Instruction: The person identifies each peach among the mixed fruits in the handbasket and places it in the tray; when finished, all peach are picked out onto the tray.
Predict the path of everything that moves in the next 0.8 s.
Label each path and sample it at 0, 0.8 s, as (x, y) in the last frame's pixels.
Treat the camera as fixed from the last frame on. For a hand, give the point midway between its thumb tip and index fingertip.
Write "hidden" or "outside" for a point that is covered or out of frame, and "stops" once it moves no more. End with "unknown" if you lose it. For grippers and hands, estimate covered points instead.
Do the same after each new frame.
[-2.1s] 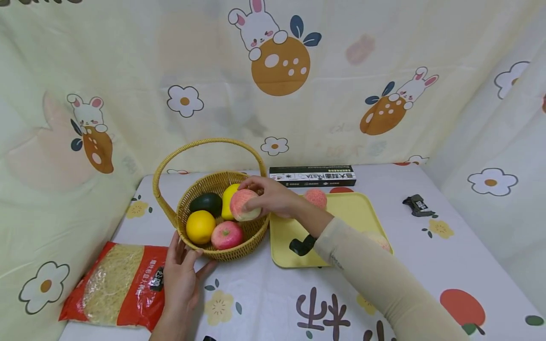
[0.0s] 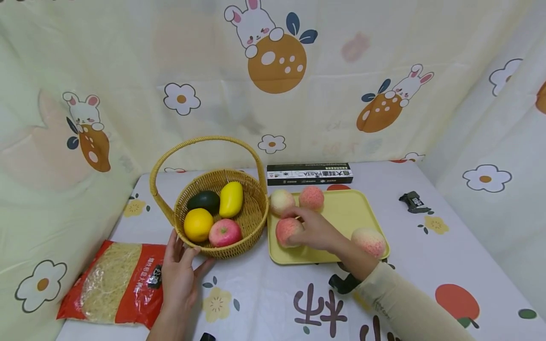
right hand: (292, 228) (304, 221)

